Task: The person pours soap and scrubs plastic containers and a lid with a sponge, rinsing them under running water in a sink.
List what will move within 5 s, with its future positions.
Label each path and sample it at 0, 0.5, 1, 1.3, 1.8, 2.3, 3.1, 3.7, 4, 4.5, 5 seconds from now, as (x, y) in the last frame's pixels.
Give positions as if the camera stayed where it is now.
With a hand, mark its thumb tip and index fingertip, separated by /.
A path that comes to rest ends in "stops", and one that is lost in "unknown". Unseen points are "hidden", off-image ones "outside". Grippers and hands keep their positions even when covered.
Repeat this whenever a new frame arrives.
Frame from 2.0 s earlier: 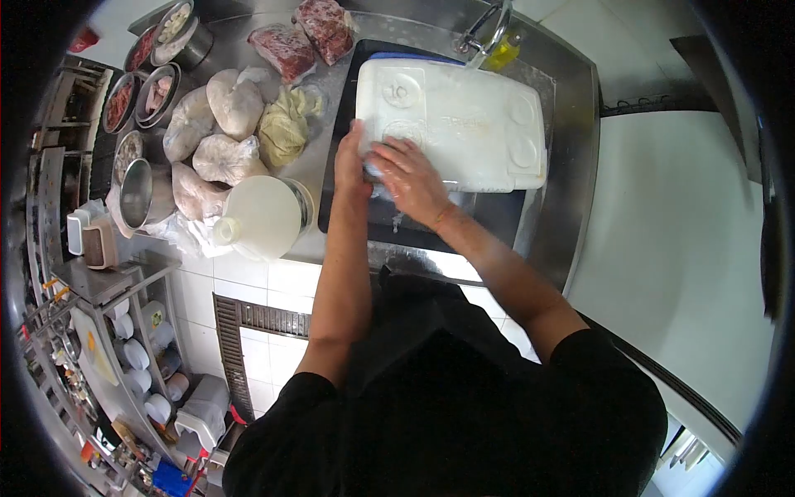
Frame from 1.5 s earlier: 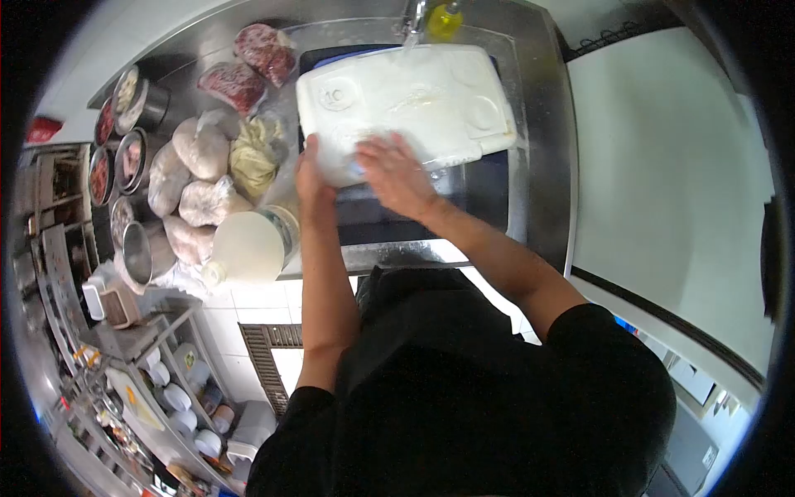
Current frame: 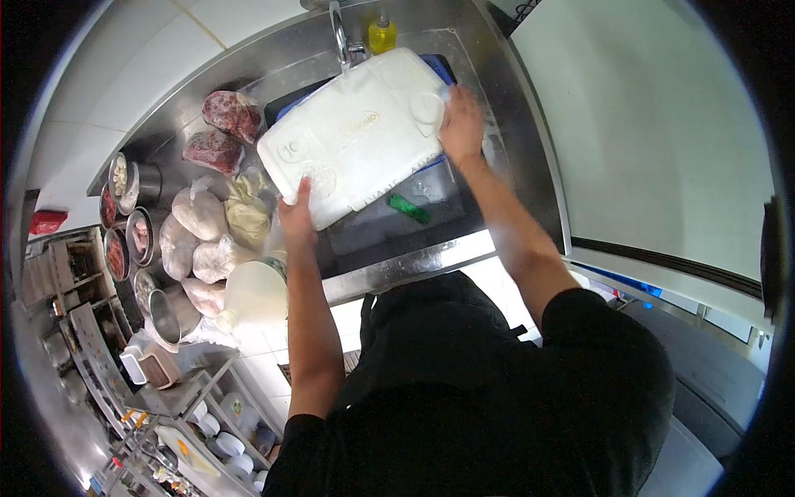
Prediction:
white plastic cooler lid: (358, 134) (359, 133) (363, 136) (366, 141) (372, 144) (355, 142) (399, 109) (475, 140) (413, 164) (414, 136) (374, 126)
blue sponge: (445, 99) (436, 106) (402, 130) (382, 145) (317, 116) (456, 193) (447, 193) stops
left hand: (305, 178)/(296, 177) (307, 180)/(300, 177) (314, 180)/(304, 185) (308, 183)/(291, 184) (311, 188)/(294, 191) (288, 180)/(285, 184) (280, 135)/(294, 130) (328, 92)/(368, 102) (295, 147)/(314, 129) (318, 122)/(323, 109) (289, 128)/(274, 131)
right hand: (446, 104)/(452, 89) (428, 123)/(443, 98) (361, 90)/(379, 62) (378, 157)/(375, 127) (310, 132)/(307, 107) (452, 204)/(455, 179) (497, 114)/(489, 112) (571, 204)/(578, 178) (530, 175)/(526, 155) (507, 163)/(528, 143) (472, 134)/(484, 119)

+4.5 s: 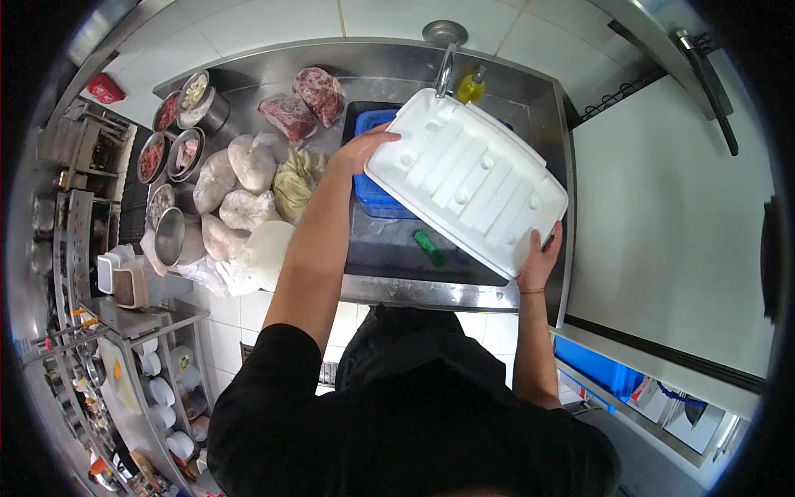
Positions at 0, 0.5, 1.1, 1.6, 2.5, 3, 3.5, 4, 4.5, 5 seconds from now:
white plastic cooler lid: (470, 181) (440, 159) (329, 126) (300, 125) (312, 173) (237, 120) (251, 125) (249, 139) stops
left hand: (402, 135)/(406, 128) (379, 128)/(360, 125) (279, 135)/(259, 116) (253, 189)/(209, 167) (345, 278)/(289, 268) (208, 149)/(205, 149) (205, 158)/(217, 155) (375, 159)/(351, 132) (456, 156)/(442, 128) (396, 137)/(375, 114)
right hand: (535, 232)/(557, 221) (516, 198)/(529, 190) (412, 138)/(415, 130) (441, 96)/(440, 100) (428, 172)/(421, 166) (447, 192)/(443, 189) (486, 218)/(496, 213) (442, 110)/(455, 96) (438, 112)/(448, 116) (441, 114)/(448, 112)

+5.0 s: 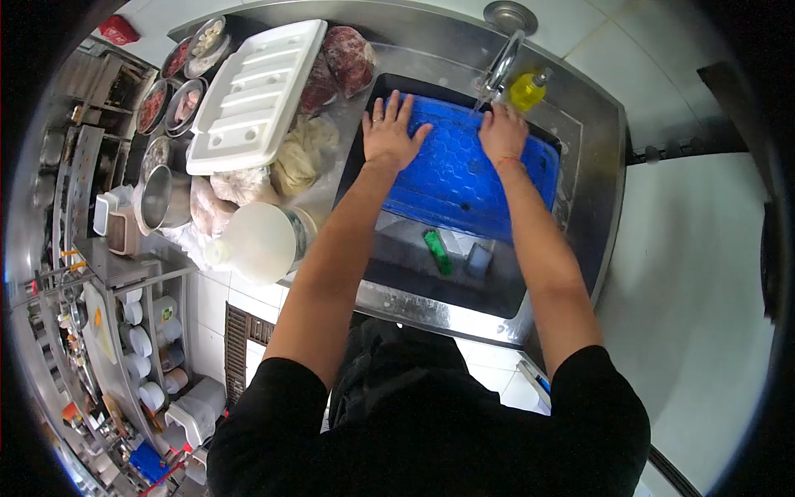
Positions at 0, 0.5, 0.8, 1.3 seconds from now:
left hand: (427, 126)/(407, 94) (421, 126)/(391, 97) (408, 121)/(389, 116) (407, 130)/(381, 124)
right hand: (488, 110)/(495, 110) (429, 101)/(415, 99) (539, 144)/(554, 139) (489, 96)/(494, 99)

